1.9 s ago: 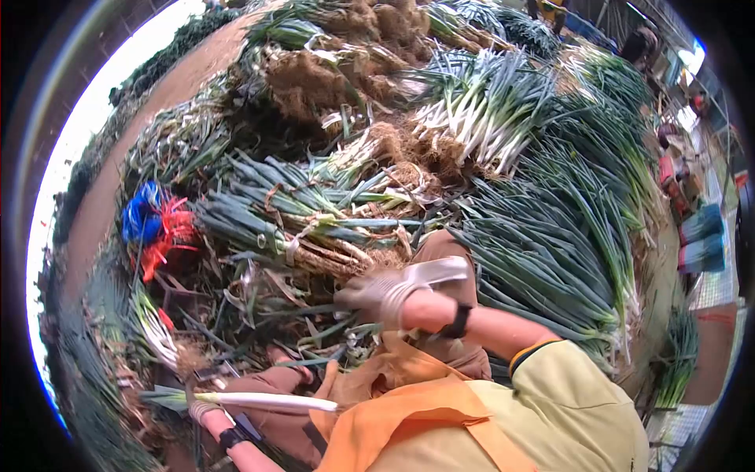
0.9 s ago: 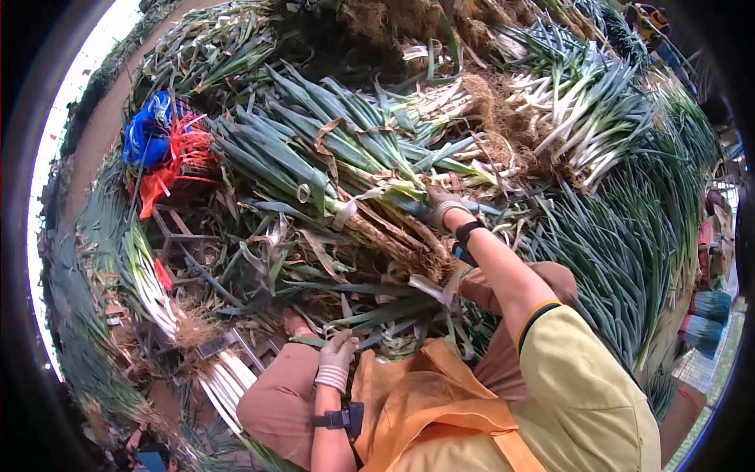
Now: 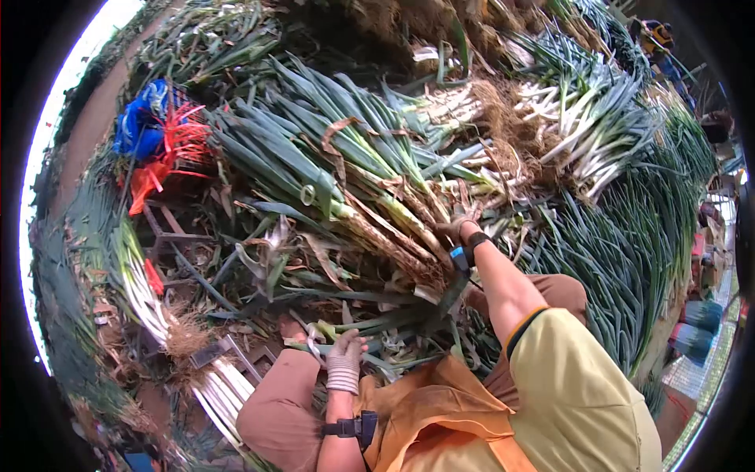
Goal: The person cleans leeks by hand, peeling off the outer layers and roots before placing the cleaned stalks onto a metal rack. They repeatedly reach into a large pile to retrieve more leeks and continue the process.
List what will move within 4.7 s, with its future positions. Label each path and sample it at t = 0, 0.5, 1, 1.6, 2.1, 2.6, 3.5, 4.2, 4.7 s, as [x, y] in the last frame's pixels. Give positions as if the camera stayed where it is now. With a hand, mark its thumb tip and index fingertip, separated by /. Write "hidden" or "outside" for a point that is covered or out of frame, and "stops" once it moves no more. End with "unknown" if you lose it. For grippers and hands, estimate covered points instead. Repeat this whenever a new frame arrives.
long leek with curved stalk: hidden [360, 244] [369, 252] [323, 321] [294, 321] [333, 340] [297, 448] [284, 470] outside
left hand: [357, 340]/[356, 331] [378, 331]/[369, 310] [398, 319]/[390, 308] [397, 334]/[403, 329] [375, 349]/[378, 354] [411, 380]/[404, 371] [354, 456]/[369, 447] outside outside
right hand: [438, 213]/[452, 208] [382, 294]/[380, 281] [404, 309]/[404, 302] [416, 301]/[410, 301] [383, 322]/[397, 316] [355, 365]/[353, 370] outside outside/[386, 464] [379, 463]/[378, 448]

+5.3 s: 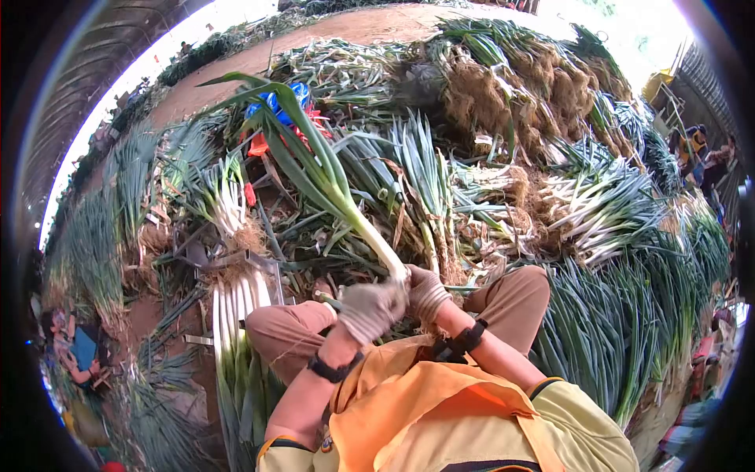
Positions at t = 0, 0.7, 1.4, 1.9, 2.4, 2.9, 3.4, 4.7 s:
long leek with curved stalk: [352, 214] [247, 214] [188, 209] [283, 217] [346, 241] [398, 240] [289, 283] [231, 232]
left hand: [404, 298]/[397, 300] [287, 233]/[289, 212] [196, 192]/[192, 193] [292, 205]/[286, 202] [359, 230]/[354, 229] [409, 226]/[406, 234] [294, 269]/[301, 273] [211, 212]/[214, 220]
right hand: [389, 290]/[389, 272] [364, 296]/[349, 269] [427, 295]/[425, 287] [350, 298]/[354, 252] [399, 313]/[398, 297] [432, 313]/[436, 304] [348, 354]/[353, 346] [438, 345]/[430, 339]

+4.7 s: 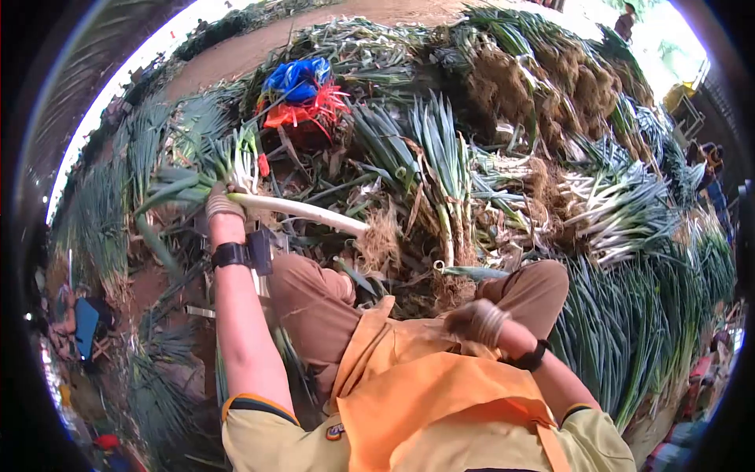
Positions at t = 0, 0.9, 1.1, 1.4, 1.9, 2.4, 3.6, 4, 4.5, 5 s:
long leek with curved stalk: [242, 199] [267, 194] [290, 193] [407, 146] [628, 164] hidden hidden hidden hidden hidden
thick leek with long white stalk: hidden hidden hidden hidden hidden [467, 186] [463, 192] [457, 191] [451, 166] [471, 169]
leek with fanned green leaves: hidden hidden hidden hidden hidden [448, 195] [452, 199] [444, 186] [434, 163] [398, 190]
left hand: [222, 178]/[225, 186] [248, 169]/[252, 176] [274, 164]/[278, 173] [451, 124]/[449, 119] [527, 288]/[524, 293] [441, 220]/[436, 223] [449, 205]/[439, 206] [441, 234]/[440, 235] [457, 213]/[468, 219] [395, 247]/[388, 242]
right hand: [452, 331]/[444, 324] [502, 303]/[502, 301] [465, 264]/[467, 233] [439, 273]/[440, 259] [588, 219]/[583, 222] [594, 225]/[591, 228] [515, 211]/[514, 213] [460, 221]/[469, 225] [456, 182]/[462, 190] [469, 211]/[471, 214]

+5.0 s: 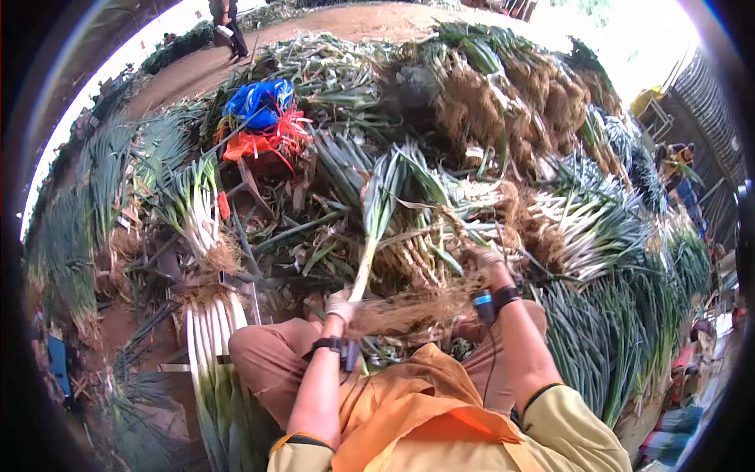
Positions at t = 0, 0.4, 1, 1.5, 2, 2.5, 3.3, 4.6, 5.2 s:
thick leek with long white stalk: [448, 215] [387, 269] [396, 253] [372, 259] [378, 245] [371, 270] [381, 270] [295, 237] [273, 168]
leek with fanned green leaves: [370, 242] [377, 245] [386, 249] [393, 252] stops
left hand: [369, 299]/[362, 292] [395, 288]/[391, 290] [382, 333]/[379, 326] [365, 251]/[367, 244] [390, 267]/[379, 247] [376, 278]/[374, 263] [396, 301]/[403, 298] [314, 211]/[314, 193] [271, 121]/[290, 113]
right hand: [446, 259]/[448, 261] [392, 346]/[398, 340] [405, 337]/[412, 318] [414, 337]/[406, 332] [432, 282]/[436, 259] [517, 186]/[515, 173] [393, 362]/[397, 352] [370, 305]/[375, 277] [363, 236]/[346, 233]

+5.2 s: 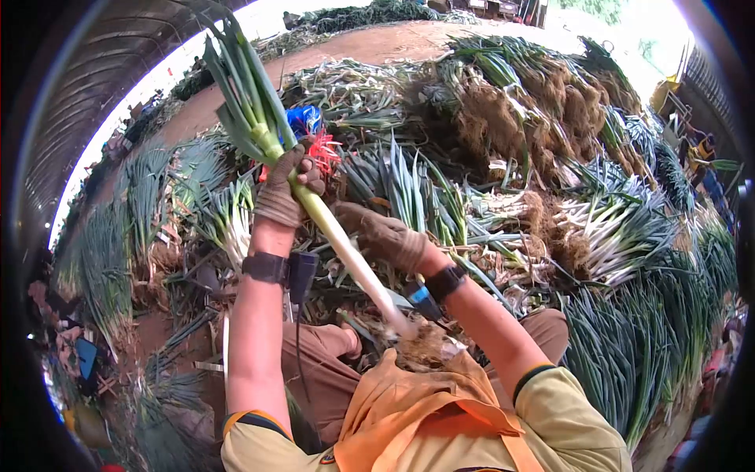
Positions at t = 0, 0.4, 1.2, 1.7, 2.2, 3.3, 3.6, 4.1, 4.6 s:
thick leek with long white stalk: [297, 183] [251, 191] [289, 312] [287, 298] [308, 278] [335, 343] [334, 356] [379, 354] [376, 347]
left hand: [294, 147]/[309, 139] [246, 152]/[247, 155] [273, 285]/[274, 294] [272, 276]/[273, 281] [291, 248]/[295, 259] [323, 355]/[312, 330] [330, 363]/[309, 340] [360, 364]/[374, 357] [371, 355]/[374, 341]
right hand: [373, 237]/[361, 236] [471, 385]/[472, 380] [433, 387]/[433, 384] [545, 395]/[544, 387] [407, 350]/[408, 321] [401, 312]/[397, 296] [444, 324]/[437, 310] [457, 318]/[457, 312] [521, 275]/[518, 266]

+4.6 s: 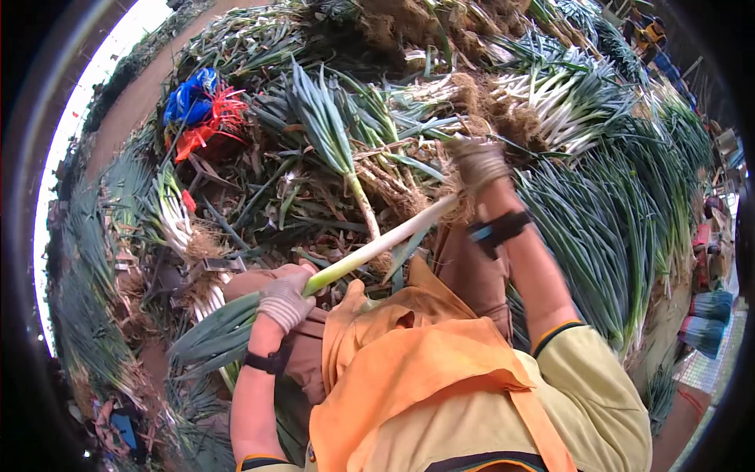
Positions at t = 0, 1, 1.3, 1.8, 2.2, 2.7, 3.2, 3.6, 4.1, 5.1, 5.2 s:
thick leek with long white stalk: [316, 282] [217, 410] [229, 377] [218, 364] [218, 364] [218, 364] [218, 364] hidden hidden hidden hidden
leek with fanned green leaves: [350, 175] [350, 175] [350, 175] [350, 175] [350, 175] [347, 182] [354, 180] [336, 176] [311, 187] [312, 174] [310, 176]
left hand: [314, 292]/[312, 276] [224, 415]/[220, 411] [247, 377]/[241, 375] [239, 362]/[235, 358] [234, 358]/[239, 354] [240, 361]/[231, 355] [245, 348]/[229, 351] [200, 341]/[199, 343] [270, 141]/[271, 129] [310, 149]/[305, 158] [309, 153]/[305, 160]
right hand: [456, 153]/[450, 144] [373, 194]/[378, 195] [390, 227]/[393, 229] [384, 244]/[390, 248] [400, 237]/[400, 237] [350, 216]/[359, 217] [358, 211]/[364, 214] [350, 219]/[362, 219] [344, 232]/[341, 213] [365, 247]/[378, 225] [368, 247]/[382, 230]

